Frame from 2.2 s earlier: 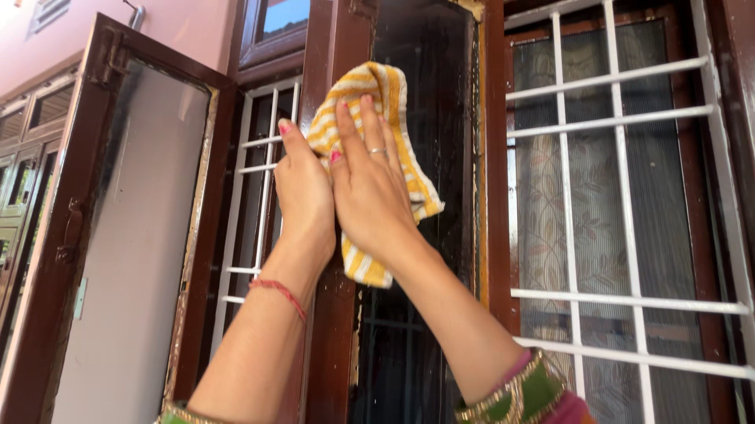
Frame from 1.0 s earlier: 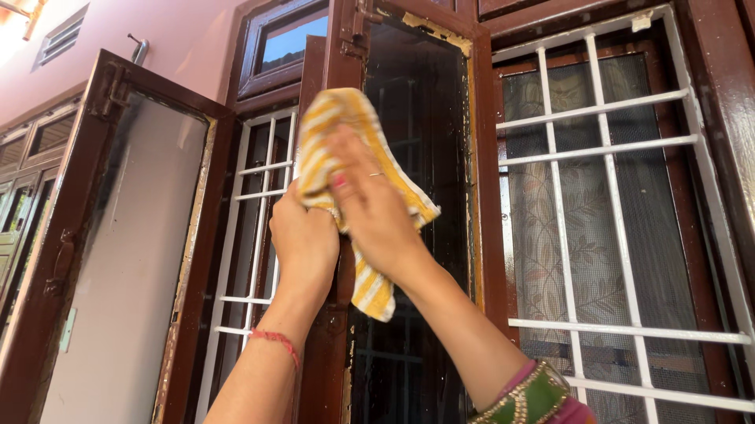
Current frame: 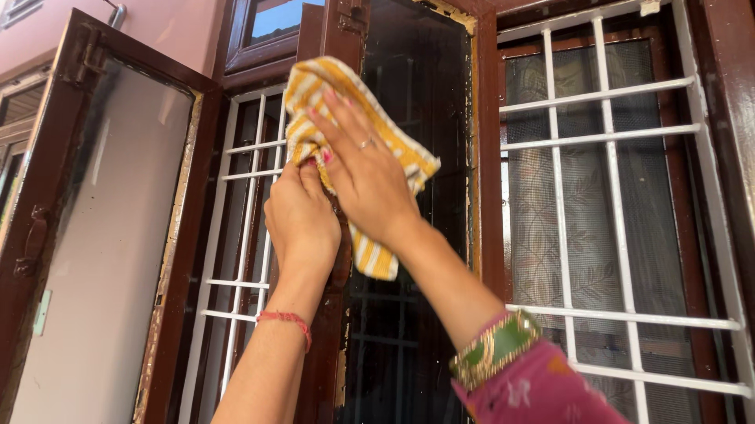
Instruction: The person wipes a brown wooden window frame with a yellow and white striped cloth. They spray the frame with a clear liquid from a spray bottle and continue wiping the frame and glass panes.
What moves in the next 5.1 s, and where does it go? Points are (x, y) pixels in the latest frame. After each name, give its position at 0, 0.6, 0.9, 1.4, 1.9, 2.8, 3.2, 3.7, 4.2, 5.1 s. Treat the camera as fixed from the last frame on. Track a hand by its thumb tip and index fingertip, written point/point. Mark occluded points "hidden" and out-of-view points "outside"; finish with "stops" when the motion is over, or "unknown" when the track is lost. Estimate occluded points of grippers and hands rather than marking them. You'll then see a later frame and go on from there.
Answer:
yellow and white striped cloth: (354, 155) (362, 208) (361, 161) (359, 99) (361, 184) (378, 124) (432, 92) (430, 75) (408, 40) (418, 31)
left hand: (307, 162)/(315, 175) (305, 190)/(306, 155) (305, 167)/(310, 161) (306, 161)/(306, 160) (303, 169)/(303, 159) (311, 139)/(317, 159) (325, 67)/(316, 75) (347, 55)/(307, 37) (346, 54)/(304, 40) (344, 52)/(302, 40)
right hand: (330, 149)/(311, 106) (342, 195)/(338, 157) (337, 150)/(322, 103) (336, 84)/(331, 40) (343, 181)/(335, 132) (361, 106)/(360, 60) (414, 69)/(431, 40) (412, 41)/(439, 19) (380, 21)/outside (398, 3)/outside

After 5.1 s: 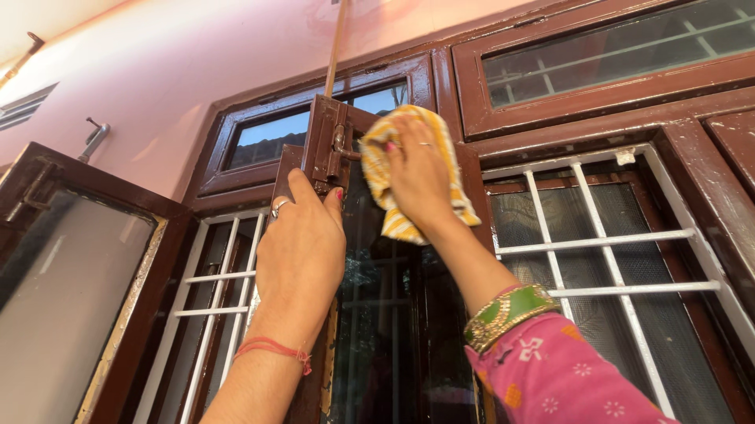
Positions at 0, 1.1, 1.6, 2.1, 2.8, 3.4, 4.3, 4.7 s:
yellow and white striped cloth: (413, 172) (465, 189) (414, 181) (423, 206) (399, 319) (409, 226) (323, 286) (313, 296)
left hand: (335, 191)/(288, 175) (332, 192)/(287, 179) (335, 191)/(289, 179) (334, 194)/(287, 178) (332, 195)/(287, 179) (329, 197)/(296, 198) (225, 268)/(287, 260) (195, 297)/(284, 303)
right hand: (394, 146)/(397, 118) (476, 169)/(477, 175) (389, 151)/(401, 126) (405, 186)/(414, 153) (369, 287)/(384, 244) (391, 194)/(402, 170) (286, 285)/(280, 238) (255, 288)/(267, 279)

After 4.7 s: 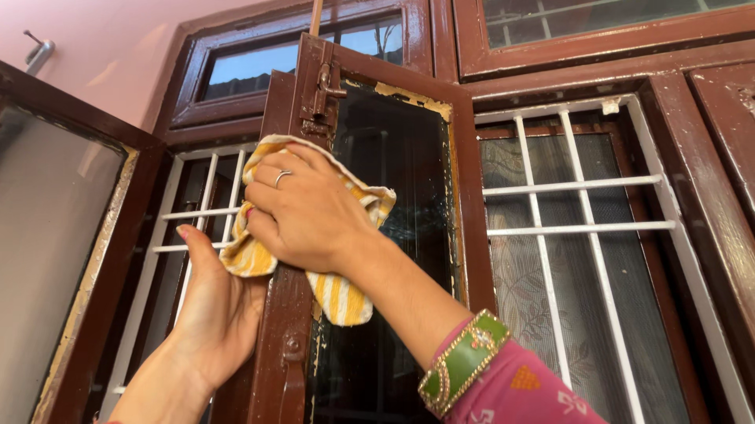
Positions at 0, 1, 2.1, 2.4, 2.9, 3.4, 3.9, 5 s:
yellow and white striped cloth: (309, 221) (303, 368) (305, 230) (315, 221) (320, 239) (310, 291) (296, 331) outside
left hand: (190, 220)/(277, 232) (224, 313)/(259, 320) (238, 254)/(234, 254) (269, 207)/(265, 230) (294, 228)/(310, 238) (281, 282)/(303, 286) (270, 326)/(297, 342) outside
right hand: (251, 212)/(262, 205) (262, 380)/(246, 349) (320, 242)/(308, 210) (298, 239)/(306, 226) (303, 256)/(308, 230) (298, 310)/(299, 285) (299, 340)/(296, 322) outside

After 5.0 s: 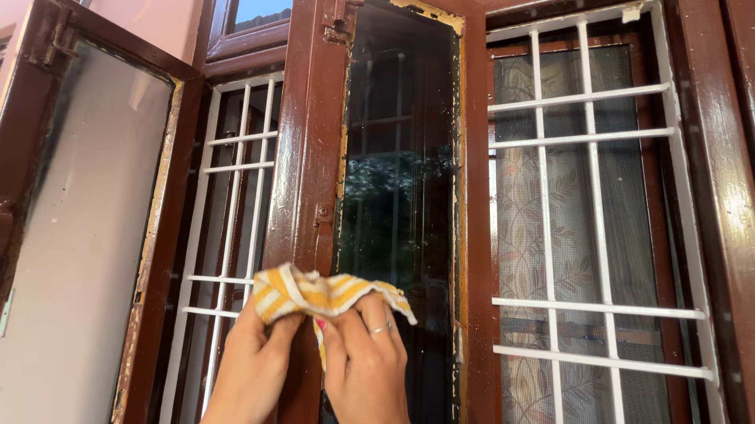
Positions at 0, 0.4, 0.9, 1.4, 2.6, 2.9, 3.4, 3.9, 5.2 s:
yellow and white striped cloth: (328, 299) (335, 349) (347, 259) (395, 227) (422, 158) (403, 281) (404, 166) (473, 112) (471, 62)
left hand: (295, 311)/(295, 279) (300, 365)/(295, 322) (325, 251)/(315, 233) (292, 149)/(299, 162) (293, 157)/(320, 191) (291, 158)/(317, 195) (288, 159)/(314, 191) (290, 160)/(316, 187) (288, 155)/(324, 180)
right hand: (328, 320)/(327, 304) (334, 375)/(330, 348) (351, 268)/(365, 225) (386, 216)/(379, 188) (357, 172)/(384, 119) (336, 305)/(358, 247) (344, 182)/(360, 134) (431, 101)/(453, 69) (443, 57)/(459, 22)

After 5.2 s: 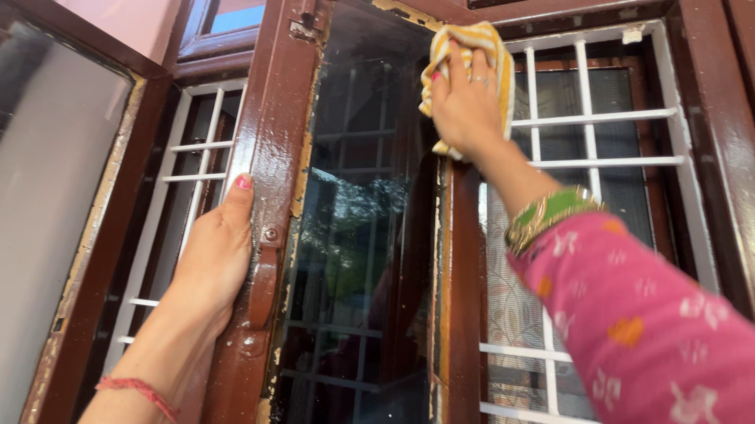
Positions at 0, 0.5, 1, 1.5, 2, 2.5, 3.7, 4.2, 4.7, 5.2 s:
yellow and white striped cloth: (470, 85) (474, 87) (471, 143) (468, 256) (484, 406) (488, 401) (371, 386) (316, 423) (359, 414) (323, 350)
left hand: (242, 178)/(289, 210) (244, 179)/(290, 209) (241, 178)/(287, 202) (243, 177)/(286, 204) (245, 178)/(288, 212) (248, 198)/(274, 231) (230, 248)/(263, 252) (212, 319)/(234, 321) (219, 361)/(249, 393) (214, 361)/(248, 388)
right hand: (439, 76)/(459, 40) (451, 85)/(458, 58) (451, 143)/(452, 138) (433, 256)/(447, 252) outside/(477, 420) (513, 365)/(496, 348) outside/(351, 374) outside outside/(339, 406) (285, 398)/(294, 336)

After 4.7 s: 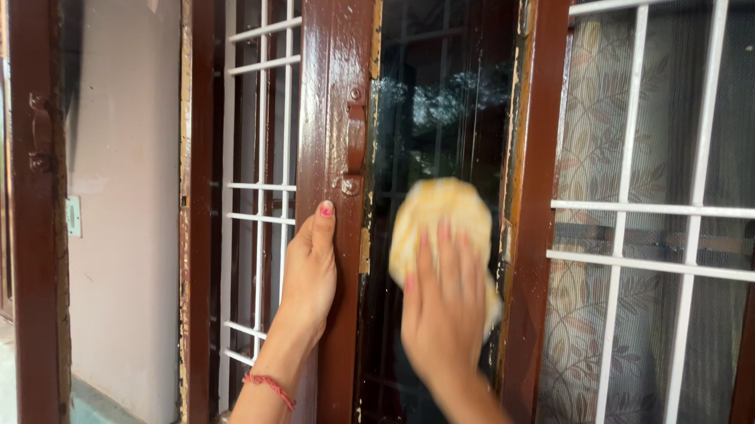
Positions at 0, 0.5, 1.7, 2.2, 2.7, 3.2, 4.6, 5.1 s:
yellow and white striped cloth: (442, 250) (412, 193) (467, 252) (462, 270) (461, 269) (459, 279) (425, 249) (428, 257)
right hand: (414, 282)/(425, 244) (383, 232)/(386, 182) (430, 280)/(449, 237) (423, 298)/(444, 258) (421, 294)/(440, 252) (423, 310)/(437, 267) (398, 288)/(409, 243) (399, 299)/(409, 255)

